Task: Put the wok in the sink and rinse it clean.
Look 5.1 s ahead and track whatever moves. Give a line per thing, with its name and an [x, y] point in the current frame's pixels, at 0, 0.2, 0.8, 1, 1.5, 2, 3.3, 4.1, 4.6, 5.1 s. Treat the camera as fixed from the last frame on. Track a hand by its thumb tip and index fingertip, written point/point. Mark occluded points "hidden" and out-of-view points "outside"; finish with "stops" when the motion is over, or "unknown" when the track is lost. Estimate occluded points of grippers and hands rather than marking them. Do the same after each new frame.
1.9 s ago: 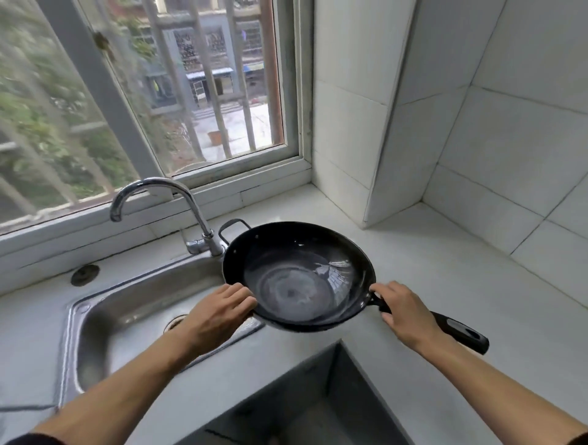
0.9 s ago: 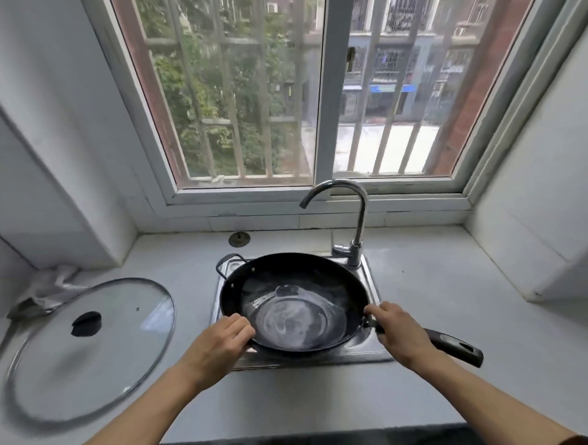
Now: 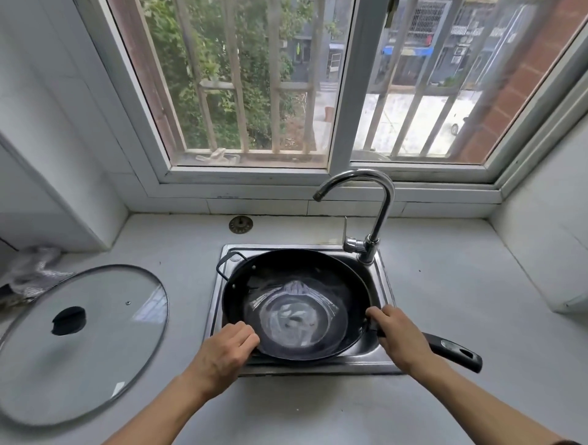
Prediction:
chrome faucet lever: [350, 243] [350, 243] [350, 243] [350, 243] [350, 243] [346, 234] stops
left hand: [241, 348]/[250, 350] [244, 354]/[254, 358] [256, 355]/[263, 355] [283, 364]/[268, 349] [259, 300]/[249, 290] [254, 284]/[250, 266] [248, 287]/[245, 268] stops
right hand: [386, 339]/[368, 320] [388, 342]/[370, 322] [382, 347]/[369, 322] [381, 347]/[370, 322] [373, 329]/[368, 312] [342, 255]/[341, 237] [354, 257]/[342, 240] stops

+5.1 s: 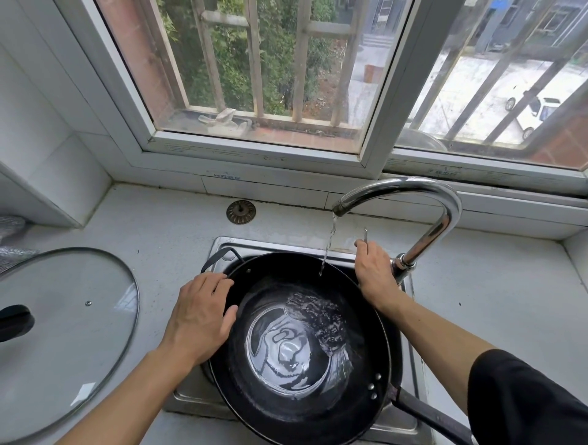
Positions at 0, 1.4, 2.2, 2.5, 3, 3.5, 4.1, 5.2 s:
black wok with long handle: [299, 350] [298, 347] [296, 345] [296, 346] [302, 347] [309, 347] [347, 347] [378, 348]
chrome faucet lever: [367, 242] [370, 260] stops
left hand: [232, 313]/[230, 289] [198, 299]/[225, 277] [191, 312]/[215, 295] [210, 293]/[243, 267] [208, 314]/[258, 281] [217, 313]/[261, 273] [250, 315]/[286, 276] [287, 317]/[296, 286]
right hand: [376, 278]/[362, 252] [391, 344]/[382, 309] [396, 409]/[385, 363] [400, 403]/[390, 359] [413, 396]/[396, 354] [425, 385]/[408, 349] [492, 382]/[465, 341] [551, 435]/[522, 380]

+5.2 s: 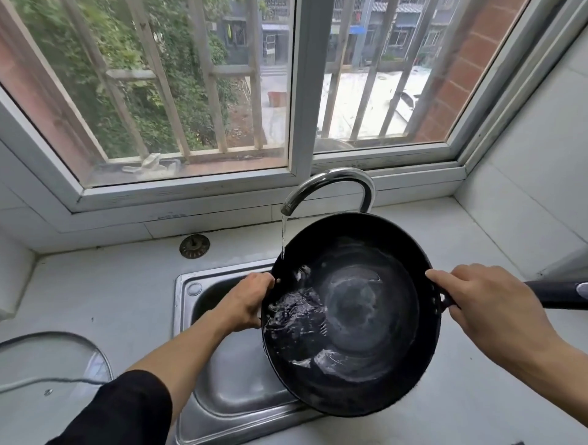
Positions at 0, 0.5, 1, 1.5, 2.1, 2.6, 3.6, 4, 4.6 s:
black wok with long handle: [351, 314] [346, 305] [317, 279] [287, 256] [254, 248] [222, 256] [216, 323] [238, 336] [279, 332]
left hand: [269, 324]/[269, 293] [261, 312]/[266, 281] [233, 287]/[236, 260] [196, 275]/[201, 244] [150, 277]/[161, 213] [97, 295]/[120, 217] [97, 348]/[126, 262] [116, 372]/[148, 310] [168, 378]/[203, 322]
right hand: [476, 318]/[447, 289] [467, 319]/[439, 284] [419, 296]/[401, 263] [381, 277]/[369, 251] [351, 272]/[344, 242] [323, 270]/[316, 243] [311, 300]/[295, 270] [330, 299]/[308, 278] [378, 278]/[355, 267]

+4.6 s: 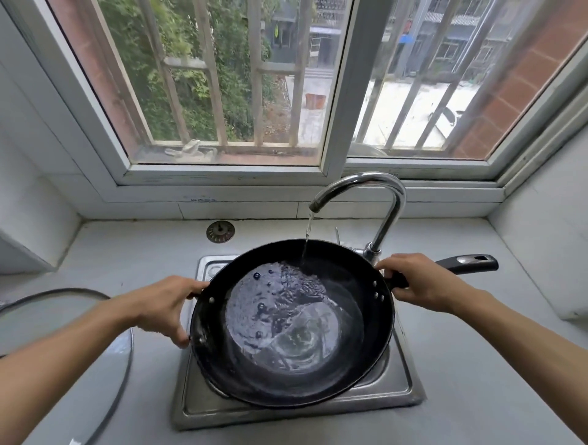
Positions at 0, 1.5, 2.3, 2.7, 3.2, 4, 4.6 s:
black wok with long handle: [292, 323] [301, 344] [294, 352] [286, 304] [287, 277] [297, 288] [306, 275]
left hand: [184, 347]/[222, 301] [174, 367]/[199, 363] [177, 370]/[205, 321] [193, 327]/[208, 263] [203, 303]/[210, 251] [233, 291]/[217, 255] [224, 276]/[225, 238]
right hand: [397, 287]/[375, 272] [403, 302]/[402, 304] [396, 317]/[375, 297] [379, 293]/[363, 259] [371, 285]/[364, 246] [379, 313]/[375, 275] [382, 313]/[383, 280]

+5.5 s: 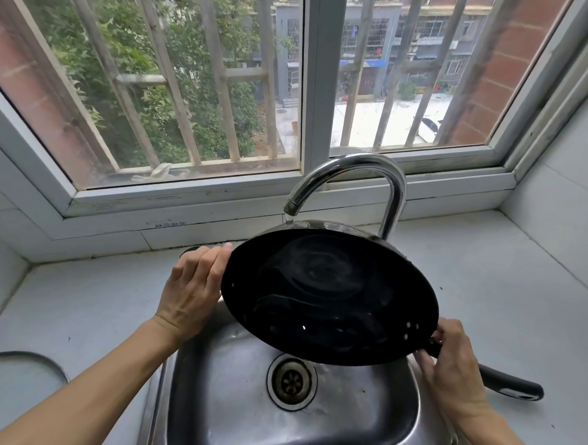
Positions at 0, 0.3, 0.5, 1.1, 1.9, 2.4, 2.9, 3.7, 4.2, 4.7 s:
black wok with long handle: [329, 294] [322, 289] [315, 287] [287, 287] [285, 292] [264, 292] [240, 285] [257, 329] [266, 348] [288, 409]
left hand: [215, 277]/[222, 241] [212, 273]/[214, 243] [211, 280]/[204, 248] [199, 297]/[172, 263] [193, 303]/[168, 269] [183, 317]/[145, 285] [168, 321]/[122, 299] [153, 391]/[150, 309] [146, 388]/[161, 339] [147, 442]/[165, 401]
right hand: [418, 353]/[429, 323] [416, 342]/[424, 319] [416, 337]/[418, 311] [405, 318]/[395, 291] [394, 319]/[385, 291] [386, 305]/[368, 277] [363, 276]/[345, 252] [379, 291]/[352, 265] [389, 306]/[352, 279] [413, 360]/[376, 331]

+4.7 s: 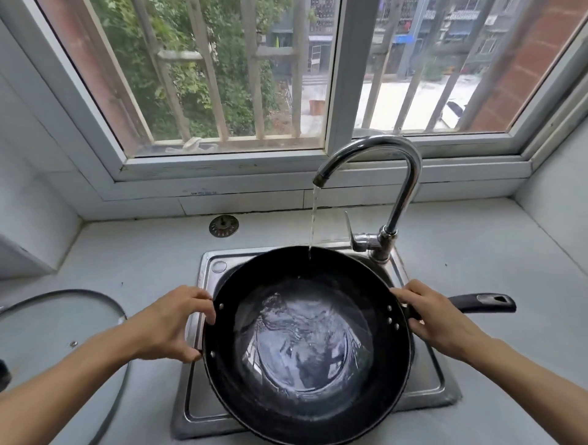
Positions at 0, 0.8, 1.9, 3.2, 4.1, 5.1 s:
black wok with long handle: [307, 345] [307, 358] [293, 325] [299, 287] [302, 277] [312, 276]
left hand: [197, 358]/[210, 330] [196, 377]/[208, 349] [180, 328]/[176, 307] [193, 278]/[185, 271] [205, 261]/[198, 266] [220, 254]/[210, 260]
right hand: [414, 318]/[383, 292] [407, 332]/[380, 309] [407, 306]/[402, 294] [403, 297]/[398, 283] [400, 287]/[384, 253] [410, 290]/[397, 254]

